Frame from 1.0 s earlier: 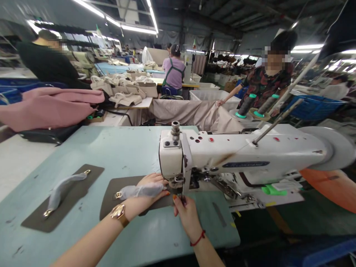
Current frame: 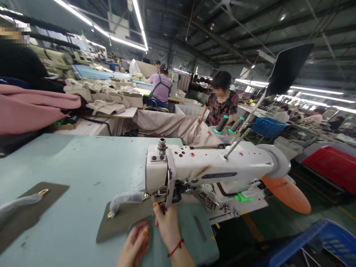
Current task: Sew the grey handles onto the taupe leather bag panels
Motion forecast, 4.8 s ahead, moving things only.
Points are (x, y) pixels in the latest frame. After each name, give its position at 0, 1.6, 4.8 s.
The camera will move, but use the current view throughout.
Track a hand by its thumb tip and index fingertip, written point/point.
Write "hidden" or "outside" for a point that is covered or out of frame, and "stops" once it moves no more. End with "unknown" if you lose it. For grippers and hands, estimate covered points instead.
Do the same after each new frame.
taupe leather panel with grey handle: (130, 215) (122, 208) hidden
small thread snips: (164, 208) (165, 237) hidden
left hand: (146, 228)/(148, 224) (151, 199)/(145, 212) unknown
right hand: (156, 202)/(156, 218) (168, 238)/(162, 230) unknown

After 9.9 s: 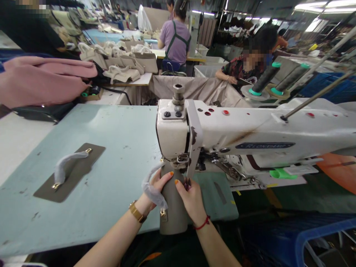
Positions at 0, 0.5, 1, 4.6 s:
taupe leather panel with grey handle: (172, 194) (172, 186) (166, 181) (156, 168)
small thread snips: (187, 185) (184, 174) (189, 173) (183, 197)
left hand: (173, 172)/(174, 167) (173, 163)/(175, 159) (172, 166)/(175, 166) (171, 163)/(181, 147)
right hand: (177, 181)/(178, 188) (177, 171)/(175, 171) (180, 168)/(179, 178) (177, 195)/(173, 205)

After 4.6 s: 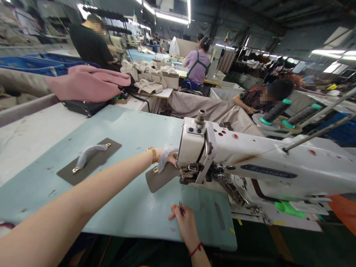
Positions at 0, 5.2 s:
taupe leather panel with grey handle: (165, 173) (179, 186)
small thread snips: (182, 210) (192, 199)
left hand: (179, 171)/(189, 159) (165, 177)/(166, 178)
right hand: (176, 205)/(170, 216) (186, 194)/(184, 195)

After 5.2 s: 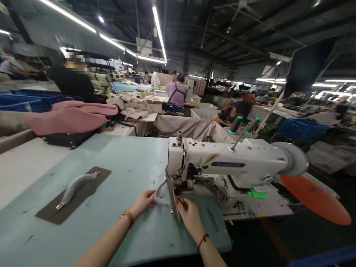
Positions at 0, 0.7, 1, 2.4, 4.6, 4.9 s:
taupe leather panel with grey handle: (172, 197) (163, 195) (164, 195) (164, 192) (169, 195) (168, 192)
small thread snips: (184, 204) (178, 199) (178, 199) (179, 195) (189, 190) (190, 189)
left hand: (158, 192)/(159, 195) (169, 186)/(173, 185) (170, 186)/(173, 181) (170, 181)/(172, 174) (172, 187)/(165, 181) unknown
right hand: (178, 199)/(177, 203) (170, 197)/(172, 206) (170, 197)/(173, 208) (172, 192)/(171, 201) (182, 189)/(187, 198) (181, 190)/(187, 197)

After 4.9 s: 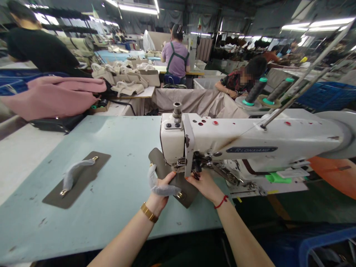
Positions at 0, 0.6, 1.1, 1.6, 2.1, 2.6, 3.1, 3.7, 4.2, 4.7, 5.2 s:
taupe leather panel with grey handle: (171, 179) (171, 176) (166, 175) (166, 174) (166, 176) (167, 175) (165, 173) (162, 165) (160, 163) (157, 169) (154, 174)
small thread snips: (196, 176) (191, 181) (186, 185) (186, 187) (187, 187) (188, 187) (188, 186) (188, 203) (189, 203) (194, 198) (179, 179)
right hand: (187, 177)/(193, 184) (181, 179)/(182, 187) (177, 184)/(184, 192) (177, 186)/(179, 198) (181, 183)/(179, 200) (178, 187)/(182, 197) (178, 184)/(182, 193) (182, 202)/(182, 210) (182, 202)/(182, 209) (185, 194)/(185, 205) (172, 174)/(173, 186)

